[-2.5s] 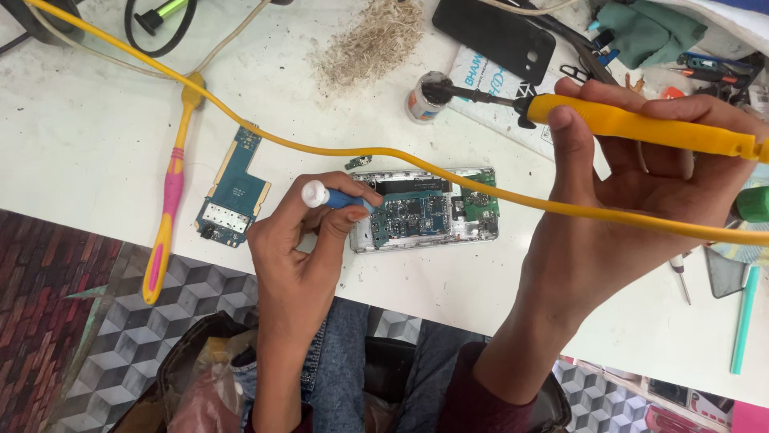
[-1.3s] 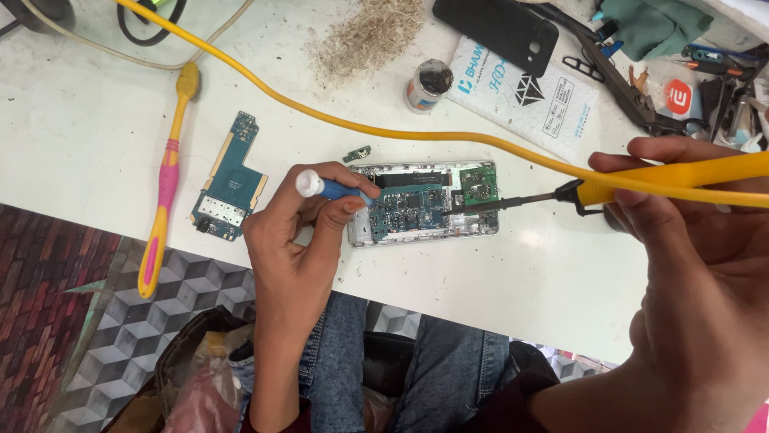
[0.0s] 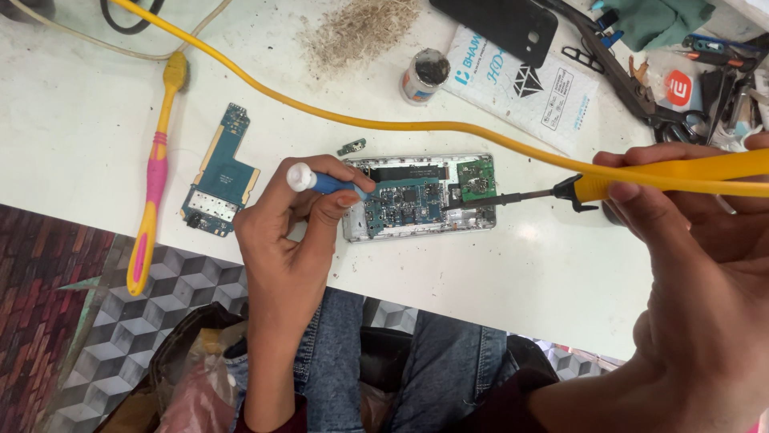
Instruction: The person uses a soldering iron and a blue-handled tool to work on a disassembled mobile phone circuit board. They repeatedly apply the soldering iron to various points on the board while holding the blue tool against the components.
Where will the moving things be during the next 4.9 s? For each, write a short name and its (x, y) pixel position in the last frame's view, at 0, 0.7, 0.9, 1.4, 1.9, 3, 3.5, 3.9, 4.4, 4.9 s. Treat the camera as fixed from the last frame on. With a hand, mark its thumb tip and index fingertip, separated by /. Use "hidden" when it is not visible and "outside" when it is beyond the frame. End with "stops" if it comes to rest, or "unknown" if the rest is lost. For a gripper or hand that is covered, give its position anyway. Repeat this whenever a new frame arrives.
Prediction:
right hand: (635, 182)/(734, 127) (636, 182)/(701, 149) (632, 186)/(700, 149) (637, 181)/(690, 154) (628, 178)/(673, 151) (632, 175)/(670, 159) (633, 176)/(670, 156) (627, 183)/(672, 161) (624, 176)/(671, 152) (621, 173)/(681, 139)

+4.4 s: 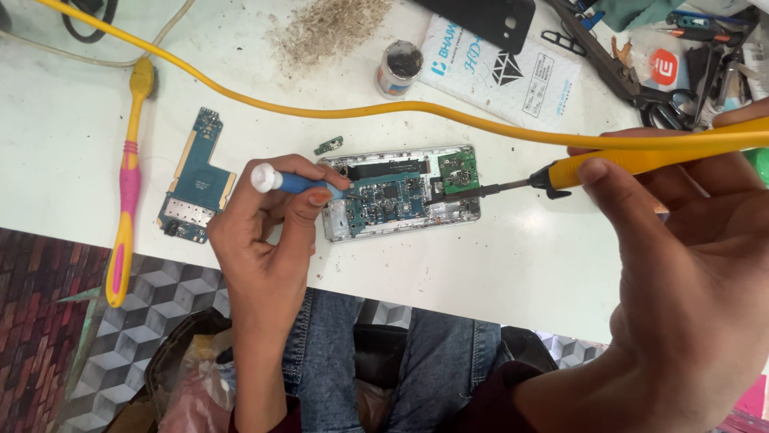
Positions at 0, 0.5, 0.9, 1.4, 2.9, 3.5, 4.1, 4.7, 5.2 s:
yellow soldering iron: (619, 162) (623, 160) (656, 103) (582, 82) (623, 138) (614, 133) (610, 133) (615, 157) (629, 162)
right hand: (599, 161)/(646, 134) (595, 158)/(654, 121) (661, 112)/(701, 81) (529, 98)/(616, 88) (633, 134)/(679, 101) (606, 129)/(687, 87) (613, 139)/(676, 98) (620, 151)/(680, 125) (645, 151)/(659, 138)

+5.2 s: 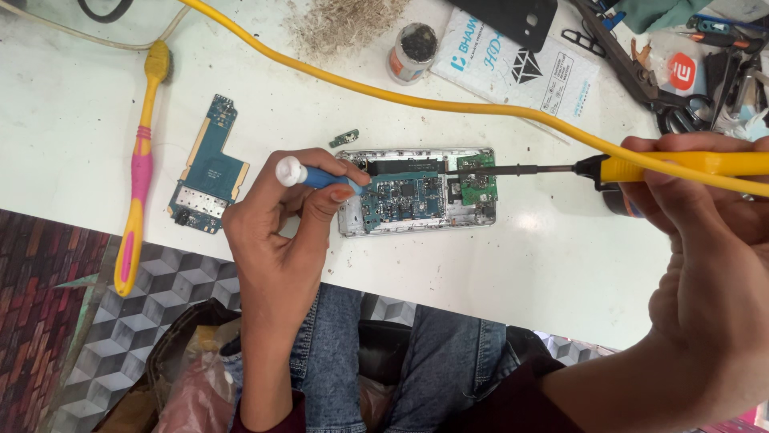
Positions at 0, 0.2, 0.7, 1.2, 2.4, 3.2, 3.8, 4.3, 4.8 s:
yellow soldering iron: (655, 166) (646, 167) (634, 165) (629, 169) (638, 170) (642, 160) (632, 164) stops
right hand: (672, 155)/(688, 143) (670, 167)/(712, 140) (646, 148)/(663, 133) (633, 161)/(679, 139) (630, 172)/(715, 141) (654, 160)/(700, 128) (653, 161)/(713, 126) (650, 160)/(709, 140) (643, 159)/(708, 122)

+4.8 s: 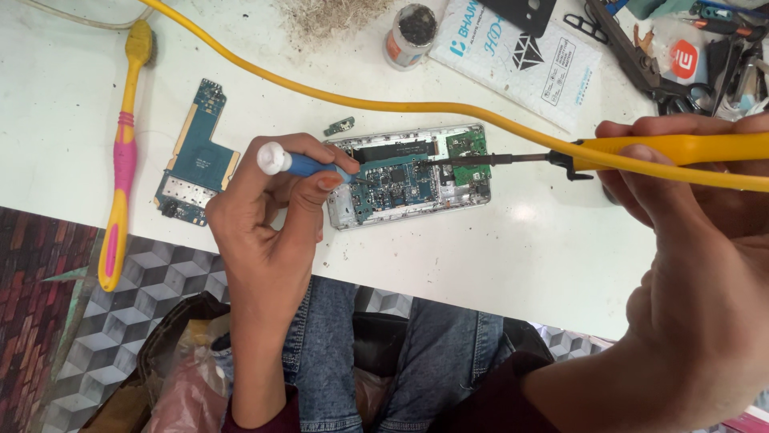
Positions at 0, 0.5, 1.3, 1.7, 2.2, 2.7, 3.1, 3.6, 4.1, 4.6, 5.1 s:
yellow soldering iron: (632, 152) (629, 150) (629, 151) (630, 155) (628, 155) (622, 152) (624, 150) (634, 142) (627, 153) (622, 149) (614, 150)
right hand: (648, 145)/(717, 105) (648, 136)/(696, 112) (652, 131)/(656, 125) (651, 140)/(656, 132) (645, 133)/(657, 124) (643, 132)/(651, 126) (632, 145)/(643, 135) (652, 153)/(709, 122) (641, 156)/(681, 124) (639, 131)/(650, 125) (633, 133)/(642, 125)

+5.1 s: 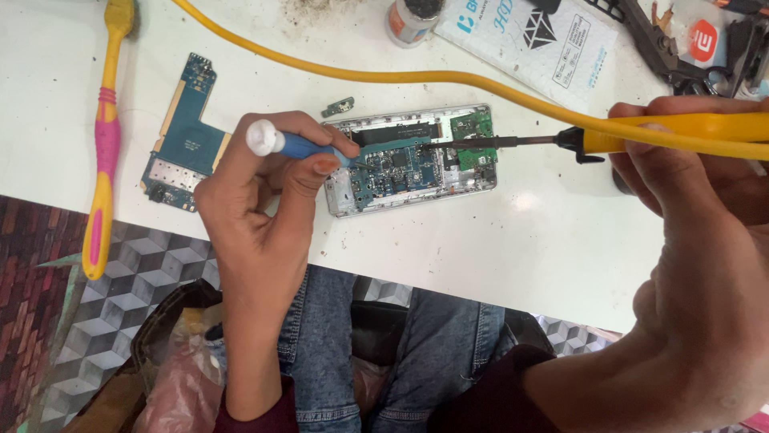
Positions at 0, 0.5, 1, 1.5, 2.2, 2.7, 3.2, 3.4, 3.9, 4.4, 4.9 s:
blue screwdriver with white cap: (298, 147) (297, 146) (302, 147) (296, 145) (298, 144) (292, 142) (264, 186) hidden hidden hidden hidden
left hand: (326, 140)/(325, 133) (325, 139)/(325, 137) (325, 143)/(328, 134) (325, 139)/(324, 140) (326, 139)/(326, 141) (323, 139)/(322, 141) (310, 170)/(312, 163) (380, 267)/(380, 255) (404, 262)/(406, 252) (414, 271)/(417, 259) (414, 274)/(416, 262)
right hand: (660, 115)/(671, 106) (671, 128)/(681, 113) (661, 123)/(662, 118) (662, 128)/(674, 116) (660, 130)/(677, 113) (654, 125)/(675, 113) (654, 126)/(670, 111) (654, 120)/(677, 105) (647, 133)/(714, 104) (651, 126)/(726, 87) (654, 125)/(731, 86)

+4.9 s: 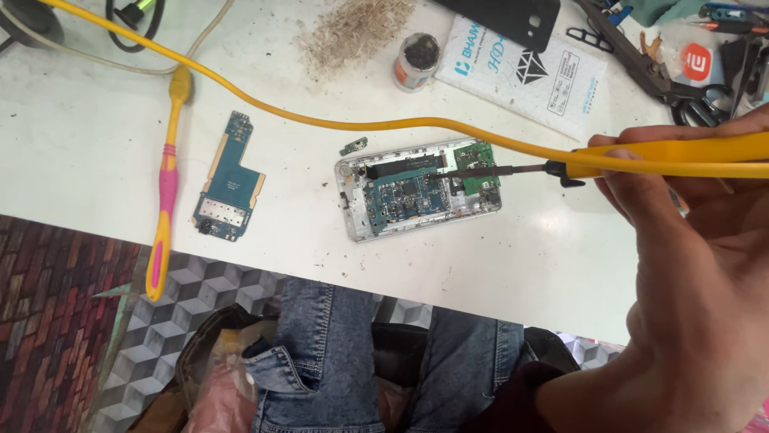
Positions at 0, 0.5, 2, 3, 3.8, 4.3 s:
yellow soldering iron: (628, 159) (628, 157) (635, 166) (619, 170) (622, 170) (613, 171)
blue screwdriver with white cap: hidden (515, 425) (325, 195) stops
left hand: (423, 299)/(423, 288) (422, 303)/(421, 290) (331, 191)/(348, 185) stops
right hand: (632, 158)/(693, 123) (633, 155)/(702, 126) (652, 156)/(673, 150) (633, 170)/(678, 134) (636, 162)/(652, 151) (630, 165)/(648, 148)

